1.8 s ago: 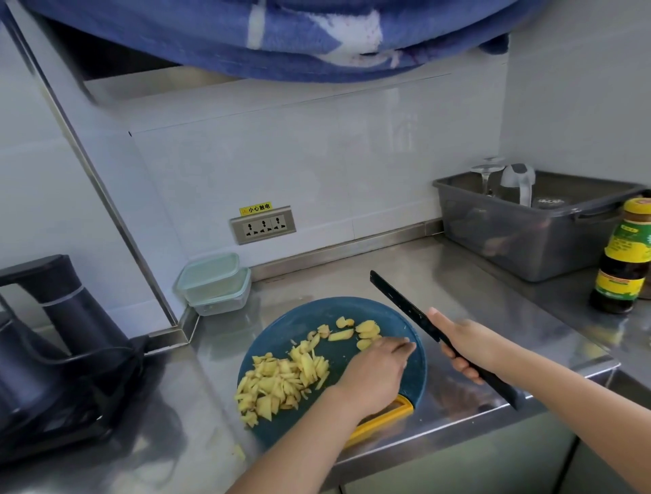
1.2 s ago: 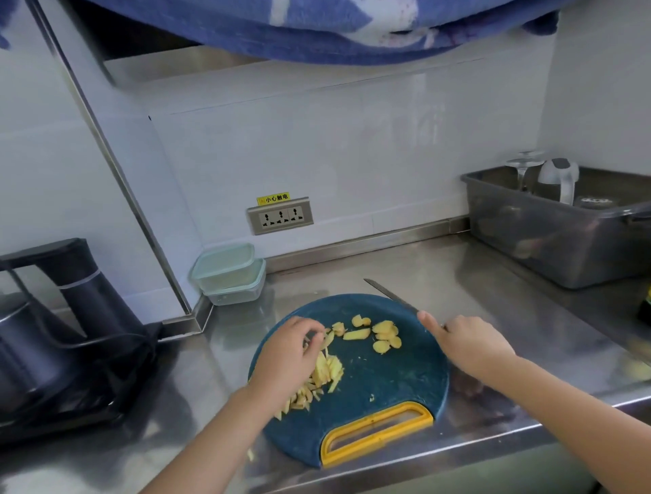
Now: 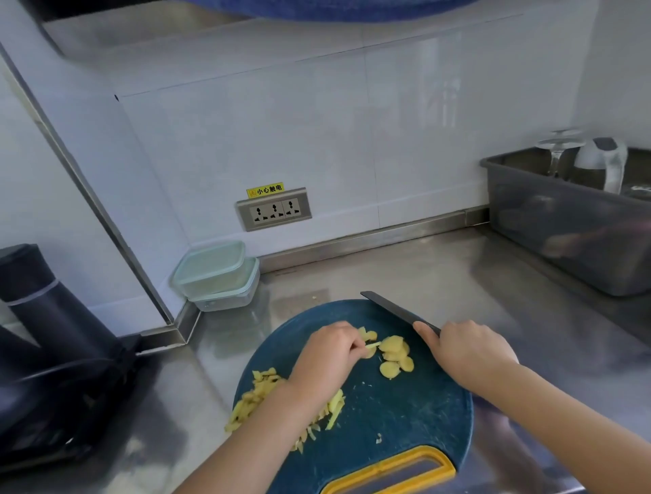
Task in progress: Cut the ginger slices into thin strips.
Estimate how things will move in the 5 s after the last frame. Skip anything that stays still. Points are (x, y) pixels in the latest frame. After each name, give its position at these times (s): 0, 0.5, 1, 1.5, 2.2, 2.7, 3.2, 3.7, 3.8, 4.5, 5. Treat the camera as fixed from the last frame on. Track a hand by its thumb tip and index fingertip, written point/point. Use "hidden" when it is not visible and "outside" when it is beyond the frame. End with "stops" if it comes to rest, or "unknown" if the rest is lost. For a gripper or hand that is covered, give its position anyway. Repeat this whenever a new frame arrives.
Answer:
black kitchen knife: (437, 331) (440, 331) (437, 331) (436, 332) (438, 330) (439, 332) (436, 328) (443, 342) (452, 361) (487, 457) (479, 458)
stack of long ginger slices: (367, 349) (376, 381) (377, 393) (387, 395) (378, 393) (378, 393) (382, 392) (383, 390) (384, 393) (385, 417) (394, 417)
small curved ginger slice: (362, 333) (362, 333) (362, 333) (362, 333) (364, 334) (381, 389) (382, 395) hidden hidden hidden hidden
left hand: (371, 344)/(363, 348) (382, 383)/(387, 372) (387, 402)/(390, 383) (383, 393)/(401, 380) (372, 338)/(366, 327) (383, 373)/(374, 366) (384, 378)/(384, 377) (392, 397)/(395, 377) (389, 400)/(394, 382) (418, 431)/(396, 405) (388, 422)/(395, 395)
right hand: (415, 319)/(449, 355) (416, 318)/(448, 356) (414, 319)/(443, 355) (415, 318)/(447, 357) (416, 318)/(448, 355) (416, 320)/(450, 356) (417, 319)/(446, 353) (418, 313)/(455, 360) (428, 327)/(471, 381) (456, 416)/(528, 490) (444, 419)/(514, 490)

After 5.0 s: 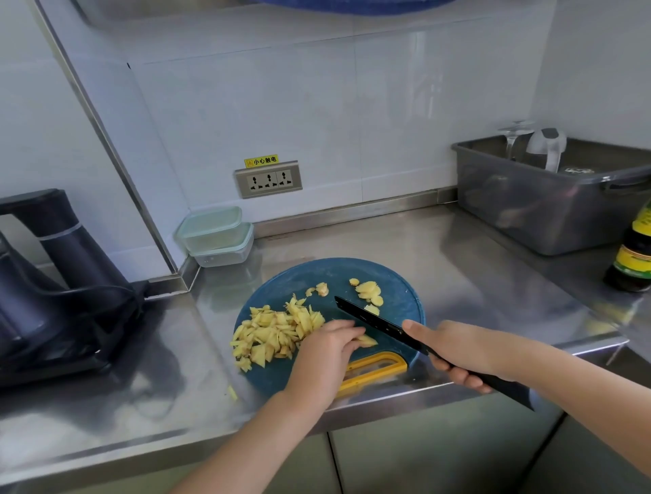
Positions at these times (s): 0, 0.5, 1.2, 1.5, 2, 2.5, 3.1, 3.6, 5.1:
left hand: (359, 334)/(366, 317) (365, 343)/(372, 330) (379, 332)/(371, 324) (373, 334)/(373, 329) (374, 333)/(372, 334) (374, 342)/(372, 341) (367, 344)/(370, 340) (370, 347)/(372, 342) (367, 345)/(365, 343)
right hand: (399, 324)/(443, 364) (398, 325)/(438, 368) (398, 324)/(439, 364) (399, 323)/(440, 363) (399, 313)/(440, 353) (393, 317)/(437, 355) (394, 309)/(435, 348) (397, 311)/(445, 351) (399, 311)/(442, 352)

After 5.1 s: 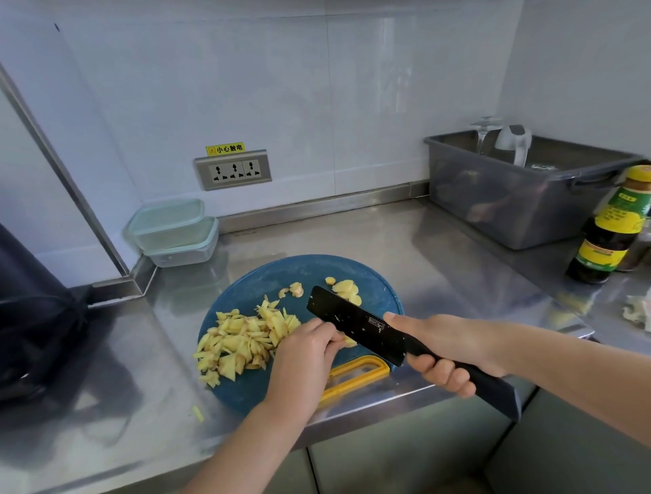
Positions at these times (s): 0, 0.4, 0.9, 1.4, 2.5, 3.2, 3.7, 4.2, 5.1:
black kitchen knife: (405, 345) (388, 347) (406, 346) (405, 350) (397, 351) (372, 346) (398, 302) (411, 321) (438, 299)
stack of long ginger slices: (348, 341) (345, 344) (345, 340) (346, 340) (345, 342) (346, 334) stops
left hand: (347, 349)/(345, 347) (344, 348)/(344, 348) (348, 346)/(341, 348) (345, 349)/(345, 344) (339, 349)/(346, 343) (339, 350)/(343, 345) (316, 339)/(318, 339) (359, 335)/(391, 277) (333, 316)/(349, 290)
right hand: (381, 314)/(428, 357) (364, 317)/(411, 358) (388, 316)/(432, 367) (381, 317)/(431, 366) (371, 322)/(422, 367) (348, 312)/(387, 360) (378, 270)/(421, 314) (412, 317)/(423, 321) (445, 304)/(464, 311)

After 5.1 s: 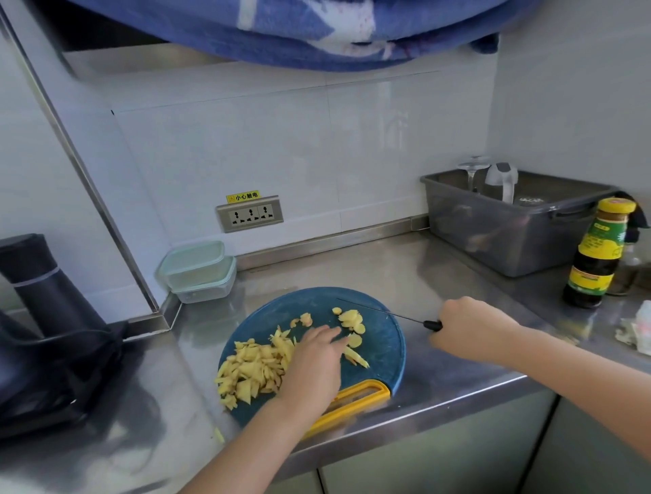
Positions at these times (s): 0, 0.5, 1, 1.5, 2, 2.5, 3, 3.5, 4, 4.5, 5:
black kitchen knife: (431, 325) (409, 312) (396, 317) (390, 318) (390, 318) (390, 318) (397, 320) (388, 316) (387, 318) (393, 317) (390, 360)
stack of long ginger slices: (355, 358) (315, 371) (304, 364) (304, 364) (304, 364) (304, 364) (304, 364) (304, 364) (304, 364) hidden hidden
bunch of small ginger pieces: (303, 320) (303, 320) (303, 320) (303, 320) (305, 321) (317, 320) (327, 325) (305, 303) (312, 315) (342, 338) (345, 355)
left hand: (338, 344)/(353, 319) (311, 366)/(333, 348) (301, 330)/(288, 332) (300, 324)/(299, 323) (306, 313)/(307, 312) (320, 321)/(320, 312) (330, 325)/(327, 323) (309, 305)/(307, 303) (316, 322)/(315, 316) (342, 344)/(342, 342) (347, 352)/(347, 342)
right hand: (439, 330)/(454, 335) (415, 322)/(432, 331) (396, 323)/(412, 334) (387, 319)/(403, 331) (386, 319)/(403, 330) (386, 318)/(401, 330) (396, 324)/(411, 340) (385, 319)/(399, 328) (382, 317)/(395, 326) (378, 317)/(407, 333) (368, 332)/(397, 372)

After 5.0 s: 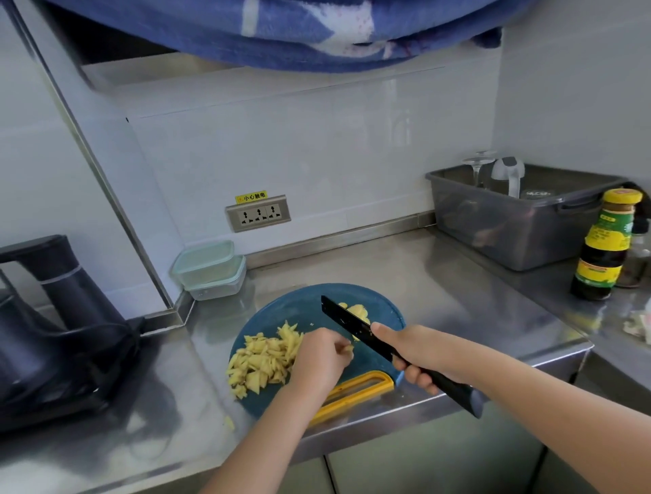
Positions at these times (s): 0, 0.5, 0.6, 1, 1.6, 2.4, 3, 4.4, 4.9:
black kitchen knife: (392, 351) (379, 361) (378, 361) (375, 358) (377, 354) (372, 358) (376, 356) (377, 359) (371, 365)
left hand: (351, 345)/(351, 336) (351, 342)/(353, 338) (351, 342)/(354, 340) (351, 353)/(354, 345) (351, 352)/(350, 351) (348, 356)/(352, 350) (348, 355)/(349, 352) stops
right hand: (370, 325)/(398, 363) (356, 334)/(388, 374) (355, 335)/(386, 374) (353, 336)/(383, 374) (354, 328)/(383, 369) (352, 332)/(380, 368) (357, 330)/(387, 369) (360, 333)/(389, 373) (355, 340)/(384, 382)

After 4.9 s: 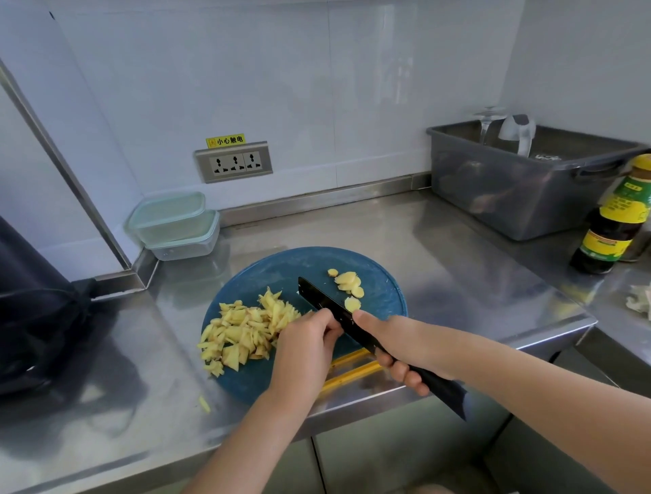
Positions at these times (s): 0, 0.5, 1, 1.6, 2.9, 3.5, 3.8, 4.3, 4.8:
black kitchen knife: (371, 341) (376, 333) (373, 340) (370, 340) (419, 307) (425, 307) (409, 312) (379, 307) (425, 277)
bunch of small ginger pieces: hidden (339, 323) hidden hidden hidden hidden (302, 317) hidden hidden
left hand: (341, 329)/(344, 329) (338, 329)/(341, 329) (339, 326)/(341, 328) (333, 327)/(331, 334) (330, 302)/(330, 301) (363, 317)/(366, 291) (305, 322)/(313, 316) (322, 330)/(349, 273) (343, 313)/(338, 285)
right hand: (353, 313)/(385, 359) (359, 304)/(390, 353) (356, 311)/(390, 359) (353, 307)/(378, 354) (406, 276)/(433, 327) (409, 278)/(438, 328) (384, 292)/(423, 335) (369, 312)/(386, 308) (414, 275)/(442, 292)

